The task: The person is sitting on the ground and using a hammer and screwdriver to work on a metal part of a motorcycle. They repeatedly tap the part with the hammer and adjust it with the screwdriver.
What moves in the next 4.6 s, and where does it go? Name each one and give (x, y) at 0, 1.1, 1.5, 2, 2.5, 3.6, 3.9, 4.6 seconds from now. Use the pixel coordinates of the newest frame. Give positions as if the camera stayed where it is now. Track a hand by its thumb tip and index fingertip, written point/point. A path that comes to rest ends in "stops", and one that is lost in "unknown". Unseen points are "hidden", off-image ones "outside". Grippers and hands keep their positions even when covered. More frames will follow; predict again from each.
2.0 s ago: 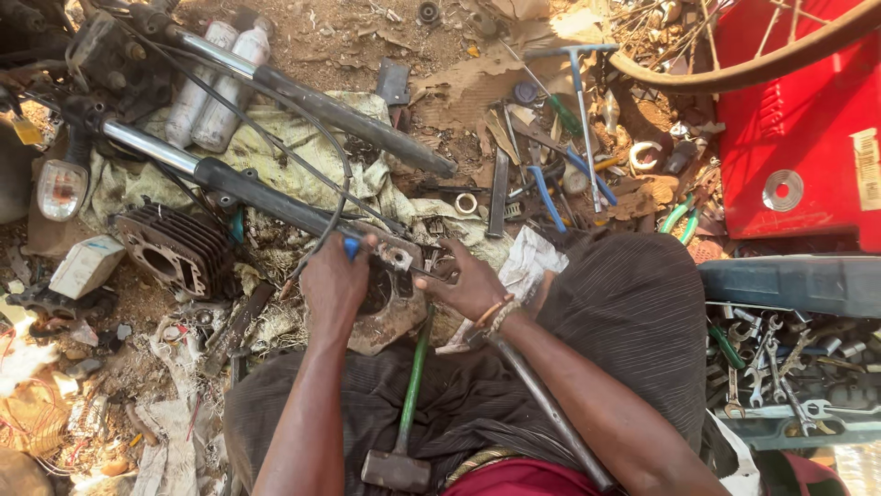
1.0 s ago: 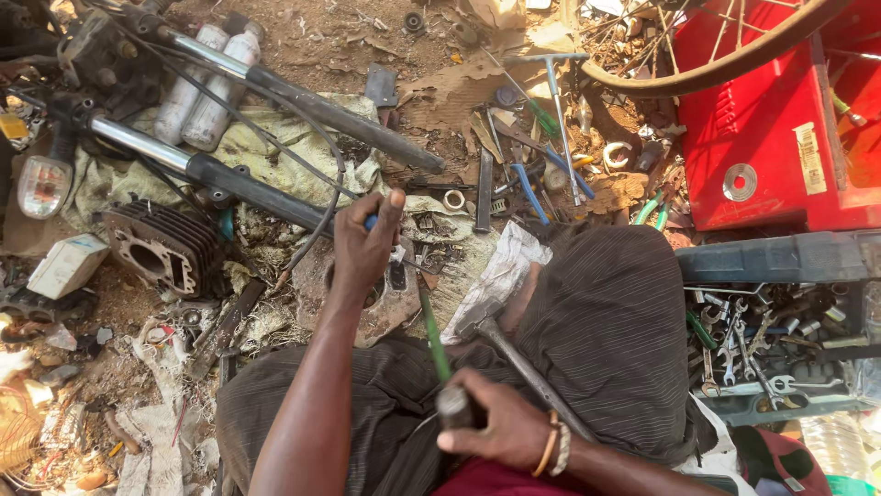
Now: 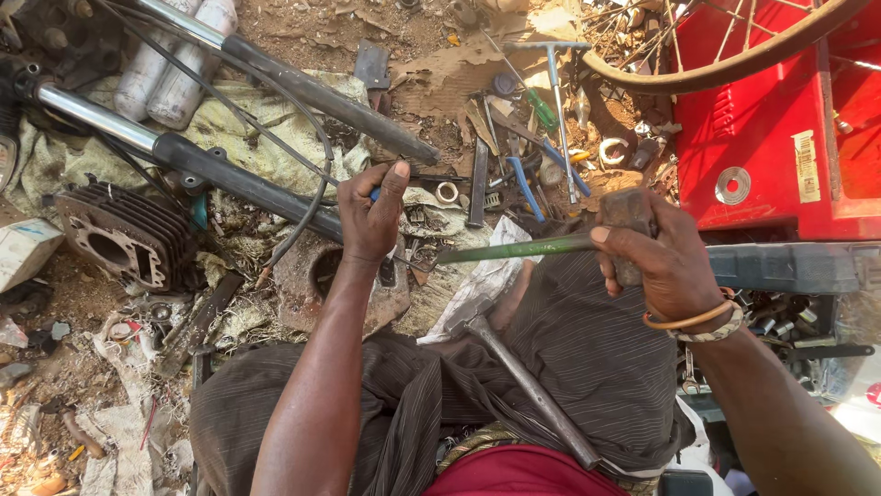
green-handled hammer: (557, 245) (412, 351) (374, 369) (461, 352) (430, 351) (430, 351) (430, 351) (450, 339)
blue-handled screwdriver: (374, 194) (394, 150) (380, 146) (362, 141) (335, 197) (358, 293) stops
metal allen key: (417, 265) (392, 254) (404, 267) (408, 274) (412, 280) (415, 257) stops
left hand: (399, 167)/(401, 200) (409, 131)/(413, 162) (410, 126)/(408, 138) (379, 123)/(386, 145) (357, 172)/(365, 203) (353, 307)/(339, 312) (354, 305)/(345, 321) (373, 283)/(353, 297)
right hand: (600, 234)/(603, 222) (403, 434)/(387, 393) (383, 441)/(370, 416) (393, 427)/(384, 382) (405, 300)/(423, 282) (430, 259)/(422, 282) (420, 251)/(425, 262) (424, 423)/(421, 362)

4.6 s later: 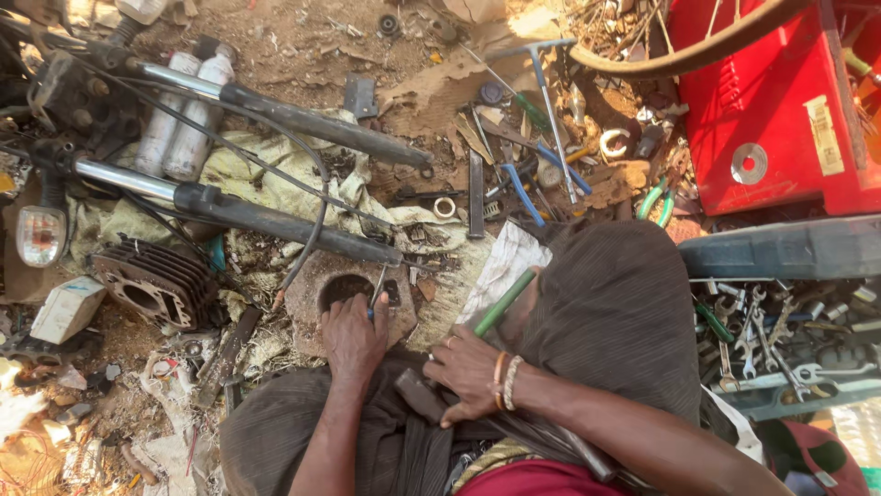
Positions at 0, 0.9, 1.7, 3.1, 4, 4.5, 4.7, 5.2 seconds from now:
green-handled hammer: (461, 344) (535, 199) (516, 196) (491, 184) (471, 194) (464, 201) (468, 181) (424, 211)
motorcycle front fork assembly: (204, 154) (208, 143) (207, 128) (200, 127) (194, 155) (174, 155) (178, 147) (159, 161)
metal allen key: (423, 266) hidden hidden hidden (428, 310) (418, 307) (426, 288) (400, 272)
left hand: (383, 295)/(367, 310) (434, 273)/(418, 268) (417, 264)/(412, 263) (423, 269)/(408, 271) (387, 292)/(381, 303) (365, 243)/(352, 228) (378, 216)/(361, 202) (366, 209)/(364, 217)
right hand: (444, 428)/(439, 368) (590, 149)/(547, 153) (581, 145)/(557, 149) (518, 119)/(504, 142) (477, 141)/(492, 136) (472, 142)/(481, 135) (476, 124)/(488, 115) (442, 183)/(464, 148)

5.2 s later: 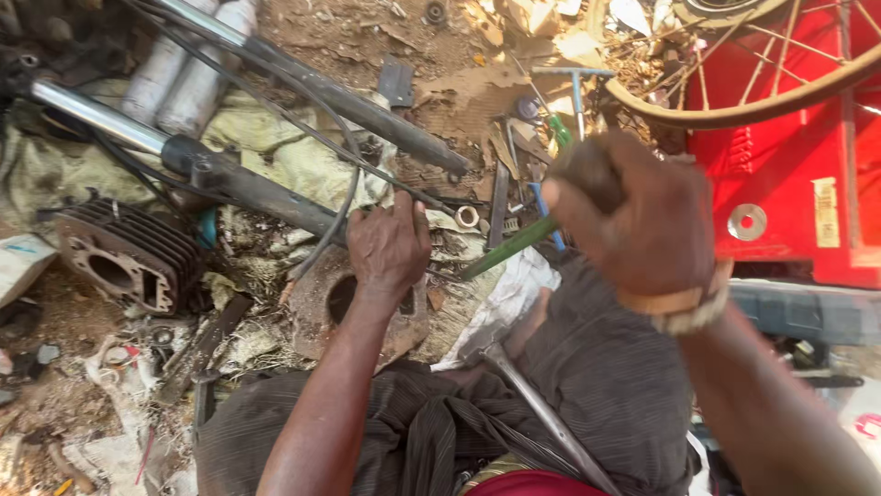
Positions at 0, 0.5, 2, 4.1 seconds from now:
green-handled hammer: (544, 227) (426, 380) (445, 351) (434, 303)
motorcycle front fork assembly: (207, 113) (226, 108) (240, 113) hidden
left hand: (420, 204)/(412, 212) (425, 205)/(419, 208) (404, 299)/(387, 306) unknown
right hand: (554, 200)/(577, 169) outside/(357, 467) (485, 251)/(476, 255) (667, 389)/(667, 386)

